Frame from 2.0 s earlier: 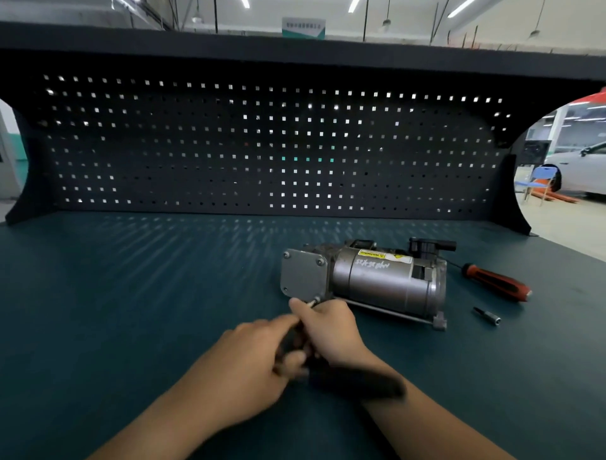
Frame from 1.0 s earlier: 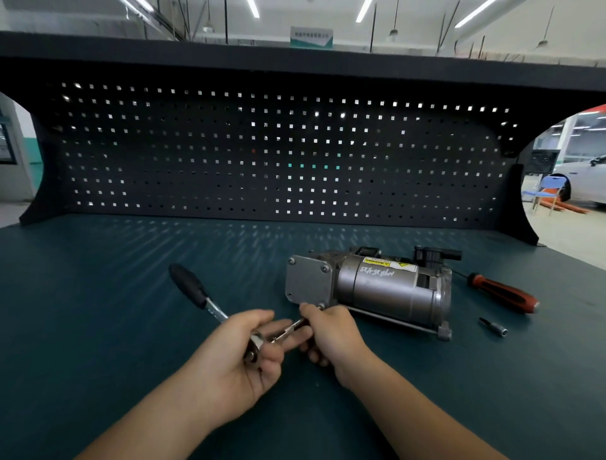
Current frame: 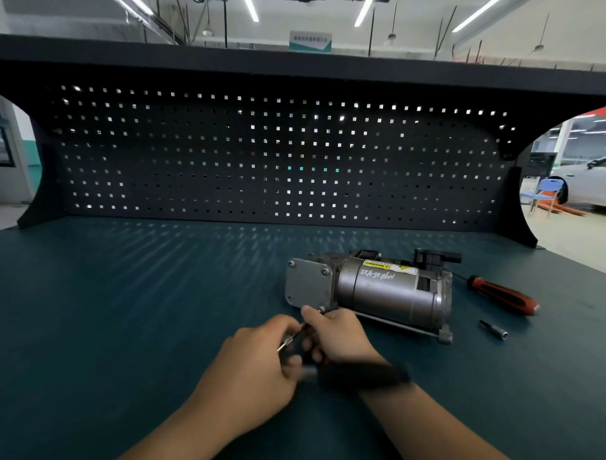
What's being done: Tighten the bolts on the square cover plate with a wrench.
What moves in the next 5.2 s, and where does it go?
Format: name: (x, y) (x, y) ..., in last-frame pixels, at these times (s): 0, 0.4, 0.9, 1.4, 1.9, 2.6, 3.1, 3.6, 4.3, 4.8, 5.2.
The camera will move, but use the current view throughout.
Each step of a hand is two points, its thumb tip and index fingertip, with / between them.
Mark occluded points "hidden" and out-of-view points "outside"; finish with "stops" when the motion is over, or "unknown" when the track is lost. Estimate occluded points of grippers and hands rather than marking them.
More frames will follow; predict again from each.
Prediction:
ratchet wrench with black handle: (311, 374) (242, 298) (223, 315) (255, 304) (312, 402) (316, 406) (286, 324) (213, 318) (206, 325) (292, 321) (251, 302)
left hand: (298, 342)/(301, 324) (274, 326)/(286, 319) (284, 318)/(300, 326) (295, 317)/(305, 327) (303, 354)/(318, 323) (299, 352)/(321, 296) (277, 331)/(292, 314) (270, 310)/(282, 319) (262, 296)/(288, 319) (323, 312)/(304, 346) (287, 324)/(291, 323)

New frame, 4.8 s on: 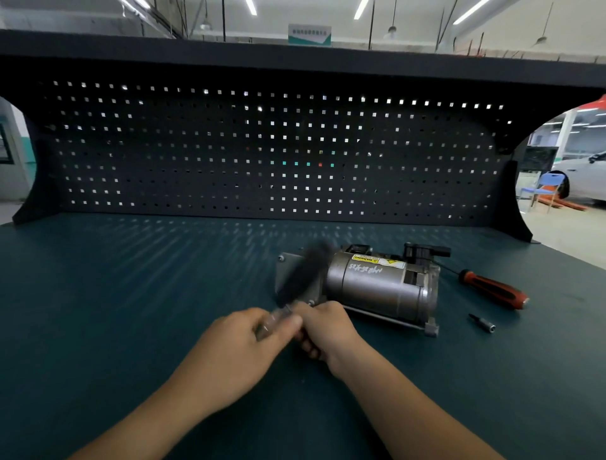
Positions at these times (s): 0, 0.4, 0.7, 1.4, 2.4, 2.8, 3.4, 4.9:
ratchet wrench with black handle: (277, 315) (238, 296) (297, 344) (276, 315) (240, 307) (239, 306) (216, 304) (100, 292)
small steel bolt: (312, 303) (311, 302) (310, 302) hidden (309, 302) (309, 301) (308, 301) (300, 307)
left hand: (304, 305)/(287, 339) (273, 318)/(278, 317) (304, 325)/(300, 308) (284, 304)/(277, 300) (271, 347)/(294, 312) (278, 338)/(299, 323) (262, 347)/(291, 327) (162, 283)/(161, 287)
right hand: (289, 303)/(294, 327) (289, 297)/(290, 327) (287, 306)/(291, 327) (291, 305)/(292, 326) (290, 302)/(287, 330) (290, 302)/(286, 330) (338, 272)/(341, 267) (174, 387)/(182, 347)

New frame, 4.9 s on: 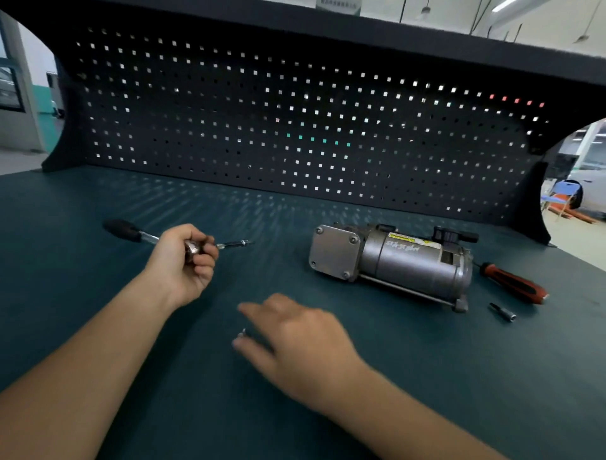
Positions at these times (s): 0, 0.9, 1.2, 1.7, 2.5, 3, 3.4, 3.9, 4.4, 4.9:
ratchet wrench with black handle: (154, 240) (185, 246) (189, 244) (191, 244) (197, 246) (220, 247) (210, 235) (222, 238) (225, 238) (263, 259)
small steel bolt: (242, 333) hidden hidden (313, 264) hidden hidden hidden (311, 265) stops
left hand: (207, 240)/(209, 242) (235, 249)/(234, 254) (239, 251)/(240, 255) (241, 252)/(241, 256) (245, 260)/(247, 260) (258, 278)/(268, 277) (247, 268)/(258, 269) (254, 275)/(268, 277) (255, 274)/(269, 276) (274, 287)/(282, 297)
right hand: (230, 331)/(232, 298) (305, 268)/(303, 264) (311, 262)/(308, 264) (315, 262)/(317, 264) (315, 257)/(318, 261) (313, 256)/(317, 272) (313, 256)/(317, 272) (315, 260)/(318, 274) stops

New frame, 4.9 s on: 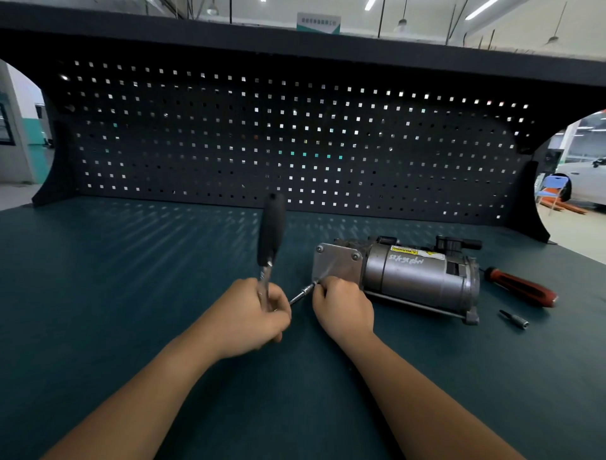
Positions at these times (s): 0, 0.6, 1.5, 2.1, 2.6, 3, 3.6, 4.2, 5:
ratchet wrench with black handle: (264, 285) (283, 303) (296, 339) (288, 296) (262, 283) (252, 276) (220, 282) (290, 291) (276, 279)
left hand: (278, 314)/(287, 324) (278, 303)/(295, 302) (281, 314)/(310, 256) (285, 306)/(294, 303) (295, 290)/(296, 286) (283, 291)/(284, 310) (252, 263)/(286, 290) (319, 282)/(293, 285) (304, 274)/(284, 289)
right hand: (320, 278)/(323, 290) (289, 278)/(290, 291) (294, 285)/(296, 292) (297, 285)/(293, 289) (294, 282)/(297, 289) (291, 277)/(297, 291) (295, 281)/(296, 291) stops

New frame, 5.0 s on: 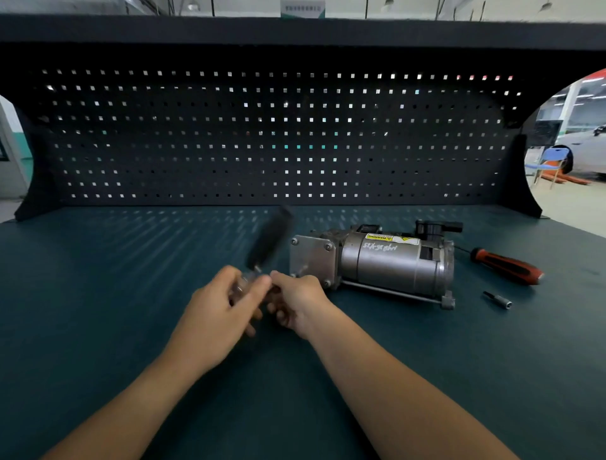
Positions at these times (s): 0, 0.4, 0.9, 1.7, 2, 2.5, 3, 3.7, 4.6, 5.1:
ratchet wrench with black handle: (247, 278) (207, 264) (191, 277) (212, 267) (235, 275) (206, 279) (287, 346) (269, 343) (275, 308) (236, 271)
left hand: (269, 272)/(252, 288) (239, 268)/(256, 284) (217, 264)/(254, 287) (235, 257)/(263, 277) (259, 282)/(269, 274) (243, 274)/(258, 281) (284, 326)/(294, 268) (268, 307)/(261, 240) (280, 302)/(273, 267) (252, 280)/(260, 282)

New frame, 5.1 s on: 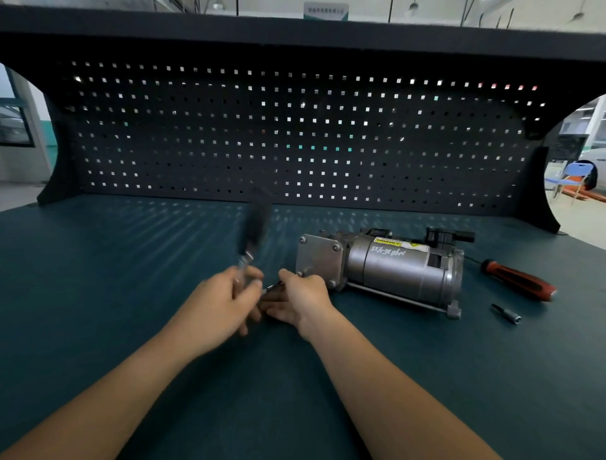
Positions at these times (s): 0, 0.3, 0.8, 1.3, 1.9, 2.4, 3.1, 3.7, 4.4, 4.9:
ratchet wrench with black handle: (243, 266) (268, 322) (212, 268) (224, 267) (272, 326) (222, 266) (207, 276) (208, 274) (283, 305) (239, 268)
left hand: (258, 275)/(266, 278) (272, 299)/(281, 284) (254, 269)/(268, 282) (260, 260)/(272, 286) (280, 307)/(269, 292) (262, 279)/(266, 278) (259, 270)/(265, 279) (245, 261)/(265, 284) (287, 298)/(284, 272) (265, 279)/(266, 272)

